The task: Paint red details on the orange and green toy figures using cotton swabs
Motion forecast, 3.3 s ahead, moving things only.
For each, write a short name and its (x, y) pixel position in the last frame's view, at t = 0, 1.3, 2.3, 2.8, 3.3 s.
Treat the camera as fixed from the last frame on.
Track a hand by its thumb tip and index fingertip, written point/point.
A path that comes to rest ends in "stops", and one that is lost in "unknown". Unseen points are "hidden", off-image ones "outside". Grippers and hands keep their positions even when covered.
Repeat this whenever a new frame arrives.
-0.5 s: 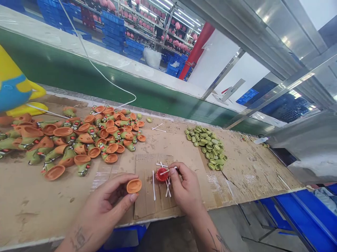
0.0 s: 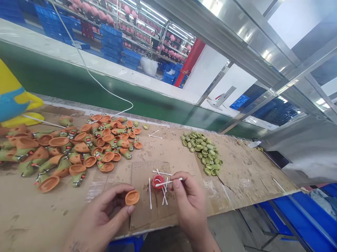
orange and green toy figure: (132, 198) (126, 195) (128, 199) (127, 199) (125, 199)
white cotton swab: (168, 182) (163, 179) (145, 194) (157, 184) (164, 178)
left hand: (132, 201)/(132, 190) (129, 198)/(129, 181) (129, 203)/(133, 191) (131, 203)/(132, 191) (132, 201)/(129, 192)
right hand: (173, 181)/(168, 184) (167, 176)/(162, 180) (150, 191)/(145, 195) (163, 182)/(157, 185) (168, 176)/(163, 180)

